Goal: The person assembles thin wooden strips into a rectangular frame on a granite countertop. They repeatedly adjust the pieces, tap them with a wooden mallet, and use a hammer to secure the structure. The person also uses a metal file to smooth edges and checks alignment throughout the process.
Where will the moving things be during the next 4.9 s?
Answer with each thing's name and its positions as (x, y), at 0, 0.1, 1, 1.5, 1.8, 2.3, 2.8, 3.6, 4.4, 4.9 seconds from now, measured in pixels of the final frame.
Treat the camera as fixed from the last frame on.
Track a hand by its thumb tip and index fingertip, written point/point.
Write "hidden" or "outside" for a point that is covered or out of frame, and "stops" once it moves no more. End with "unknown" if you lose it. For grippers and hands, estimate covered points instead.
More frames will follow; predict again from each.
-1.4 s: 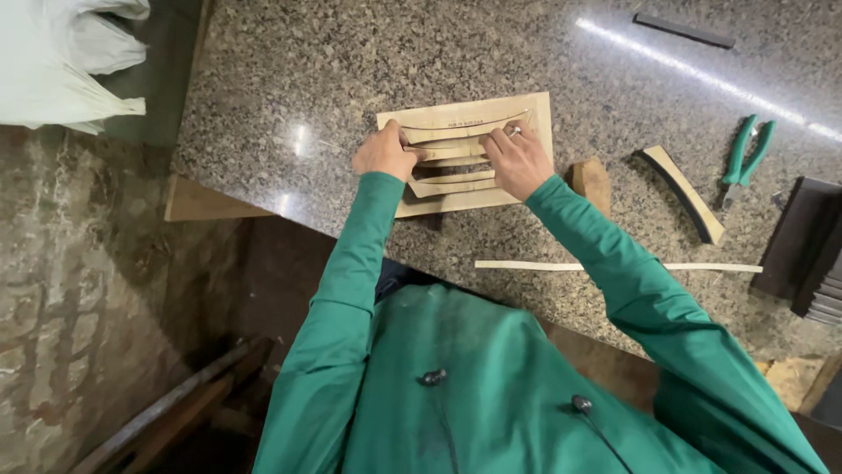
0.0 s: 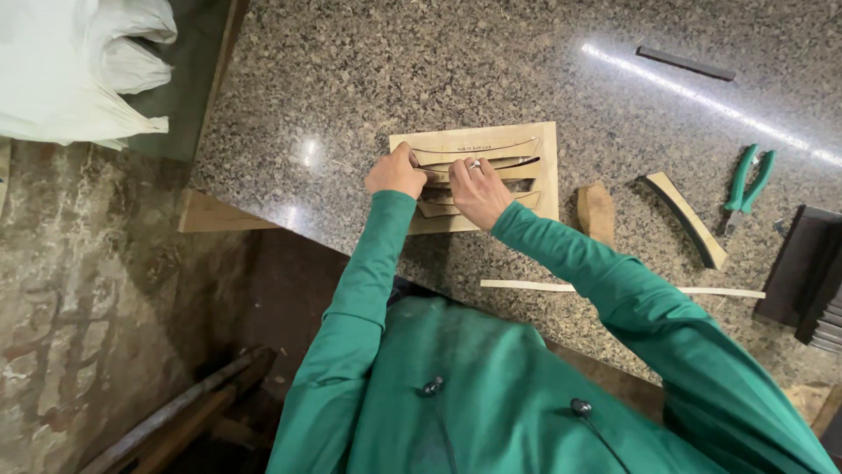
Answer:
wooden tapping block: (596, 216) (596, 216) (551, 212) (464, 200) (467, 199) (463, 198) (470, 184) (482, 173) (540, 166) (615, 194)
left hand: (417, 175)/(411, 164) (418, 174)/(411, 165) (427, 175)/(414, 168) (423, 177)/(418, 174) (421, 174)/(415, 170) (430, 174)/(415, 169) (423, 174)/(414, 169) (417, 175)/(410, 167) (473, 184)/(477, 170) (489, 186)/(485, 174)
right hand: (463, 187)/(461, 169) (462, 188)/(461, 171) (548, 244)/(575, 215) (469, 233)/(478, 201) (469, 231)/(476, 200) (467, 234)/(475, 200) (476, 225)/(484, 191) (481, 211)/(494, 176) (520, 210)/(541, 176) (602, 215)/(632, 196)

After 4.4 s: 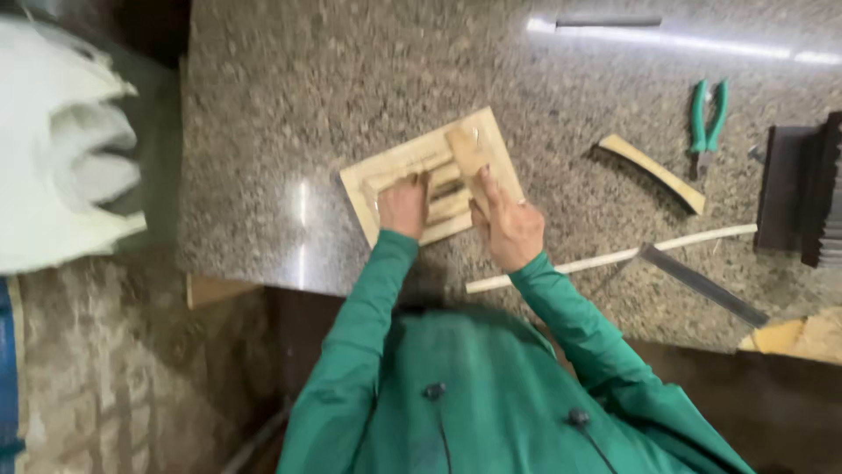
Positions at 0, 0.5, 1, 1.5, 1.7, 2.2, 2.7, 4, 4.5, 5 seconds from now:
rectangular plywood die board with curved inserts: (433, 183) (434, 190) (429, 190) (427, 188) (425, 188) (422, 184) (419, 191) (418, 202) (453, 192) (451, 189)
wooden tapping block: (471, 166) (552, 173) (488, 175) (551, 159) (499, 168) (541, 146) (509, 147) (478, 149) (459, 161) (387, 210)
left hand: (426, 197)/(427, 183) (440, 195)/(433, 185) (430, 189)/(431, 173) (437, 187)/(431, 180) (431, 187)/(425, 181) (429, 189)/(423, 179) (420, 186)/(424, 177) (346, 216)/(339, 210) (385, 221)/(367, 209) (387, 230)/(388, 209)
right hand: (470, 211)/(475, 174) (547, 196)/(572, 170) (491, 204)/(503, 171) (547, 179)/(558, 168) (520, 191)/(534, 175) (499, 189)/(518, 152) (500, 175)/(523, 138) (474, 159)/(479, 123) (461, 201)/(472, 166) (656, 263)/(687, 233)

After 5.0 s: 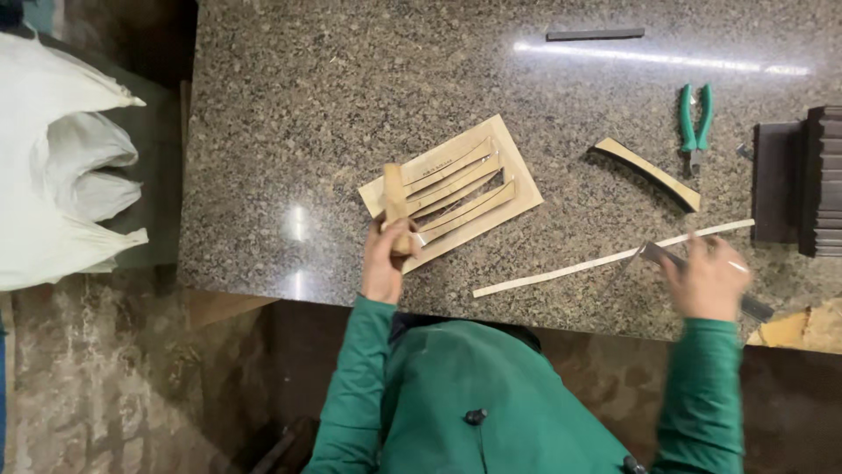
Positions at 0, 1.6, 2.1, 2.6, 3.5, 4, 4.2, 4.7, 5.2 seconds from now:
wooden tapping block: (396, 208) (379, 196) (366, 217) (432, 123) (446, 146) (449, 157) (444, 179) (447, 189) (442, 209)
wooden-handled hammer: hidden outside (543, 221) (517, 247) (456, 156) (455, 182) (472, 185) (455, 218) (462, 245)
left hand: (397, 226)/(397, 209) (382, 209)/(357, 203) (377, 237)/(359, 223) (422, 151)/(425, 111) (439, 171)/(448, 133) (434, 180)/(442, 148) (431, 195)/(440, 163) (431, 209)/(440, 177) (425, 227)/(434, 198)
right hand: (658, 260)/(686, 229) (812, 325)/(821, 319) (538, 239)/(551, 228) (523, 256)/(530, 246) (462, 216)/(484, 179) (455, 241)/(471, 206) (476, 241)/(509, 211) (464, 258)/(482, 228) (457, 279)/(474, 241)

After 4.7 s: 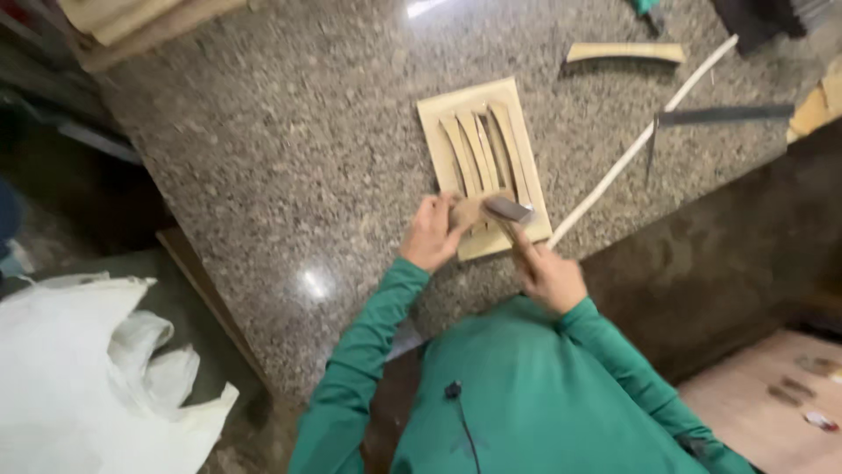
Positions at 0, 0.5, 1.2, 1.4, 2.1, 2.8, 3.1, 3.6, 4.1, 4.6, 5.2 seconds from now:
rectangular plywood die board with curved inserts: (485, 167) (485, 167) (485, 167) (485, 167) (484, 184) (491, 188) stops
wooden tapping block: (476, 208) (484, 230) (384, 204) (398, 209) stops
wooden-handled hammer: (526, 252) (544, 269) (601, 223) (605, 205) (629, 175) (642, 164) stops
curved wooden insert with flared ends: (626, 50) (626, 50) (626, 50) (626, 50) (626, 50) (626, 50) (626, 50) (626, 50) (626, 50) (626, 50) (626, 84)
bent dark steel cutting rule: (621, 61) (621, 61) (621, 61) (621, 61) (621, 61) (621, 61) (621, 61) (621, 61) (621, 61) (621, 61) (625, 89)
left hand: (463, 227)/(455, 195) (470, 247)/(463, 218) (387, 222)/(360, 203) (435, 206)/(407, 185) (485, 185)/(445, 165) (497, 183)/(462, 161) (505, 197)/(480, 165) (506, 203)/(486, 165) (504, 200)/(482, 164) (505, 200)/(489, 168) (506, 201)/(494, 165)
right hand: (526, 257)/(528, 222) (531, 278)/(526, 237) (589, 215)/(594, 183) (595, 195)/(596, 165) (618, 181)/(619, 158) (578, 168)/(579, 143) (544, 147)/(535, 123) (526, 166)/(488, 139) (514, 152)/(482, 139) (535, 132)/(520, 96) (637, 88)/(629, 78)

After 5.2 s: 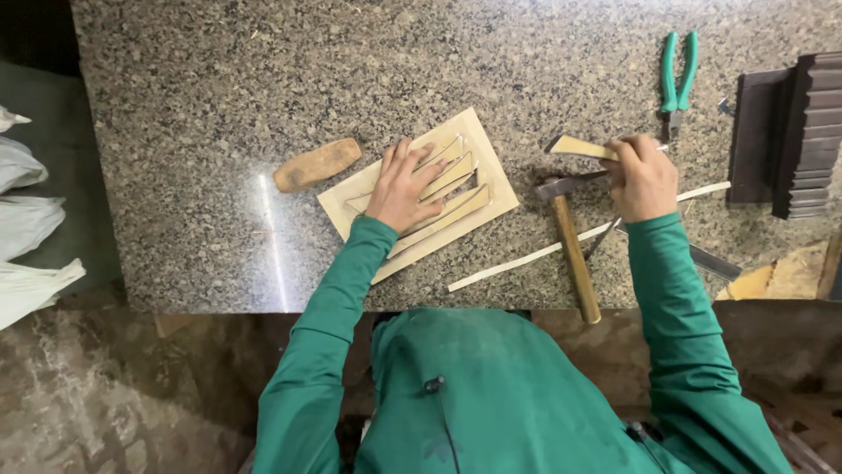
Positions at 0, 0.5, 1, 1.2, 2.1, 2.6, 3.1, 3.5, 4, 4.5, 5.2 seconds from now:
curved wooden insert with flared ends: (605, 153) (574, 136) (568, 108) (542, 145) (528, 280) (529, 268) (536, 249) (553, 213) (519, 208) stops
bent dark steel cutting rule: (601, 157) (574, 142) (562, 110) (534, 145) (525, 281) (512, 270) (484, 246) (453, 233) (443, 260) (412, 217) (404, 218)
left hand: (440, 205)/(444, 164) (444, 201)/(451, 160) (445, 204)/(452, 161) (448, 204)/(454, 160) (474, 254)/(476, 233) (460, 257)/(459, 258) (432, 233)/(446, 228) (420, 242)/(421, 243) (422, 274)/(418, 261) (338, 239)/(328, 231) (359, 218)/(348, 201)
right hand: (613, 162)/(610, 148) (594, 144)/(594, 125) (567, 111)/(578, 84) (549, 156)/(545, 135) (552, 294)/(540, 284) (547, 276)/(536, 276) (587, 225)/(561, 227) (608, 204)/(611, 189) (458, 277)/(447, 243) (414, 225)/(395, 220) (436, 216)/(433, 181)

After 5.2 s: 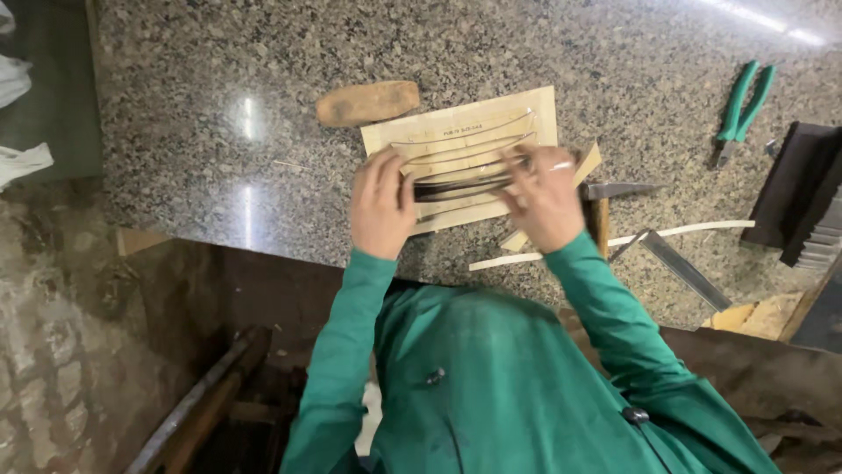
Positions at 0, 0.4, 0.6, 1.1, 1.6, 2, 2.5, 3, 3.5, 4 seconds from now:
rectangular plywood die board with curved inserts: (463, 163) (487, 150) (490, 151) (483, 142) (541, 158) (538, 159) (540, 143) (533, 130) stops
curved wooden insert with flared ends: (555, 199) (555, 199) (577, 197) (582, 115) (561, 39) stops
bent dark steel cutting rule: (460, 186) (513, 167) (515, 170) (504, 158) (555, 121) (706, 177) (610, 231) (589, 219) (586, 221) (583, 214)
left hand: (411, 176)/(404, 155) (503, 161)/(513, 110) (497, 163)/(512, 104) (493, 151)/(482, 96) (525, 184)/(505, 149) (523, 126)/(543, 108) (520, 102)/(537, 97) (523, 106)/(540, 103) (533, 112)/(549, 101) (508, 140)/(549, 93)
right hand: (494, 191)/(503, 152) (561, 141)/(575, 136) (590, 139)/(599, 139) (543, 118)/(568, 125) (555, 110)/(575, 96) (744, 181)/(757, 169) (650, 214)/(654, 199) (620, 200)/(626, 188) (607, 192)/(609, 181) (597, 192)/(601, 183)

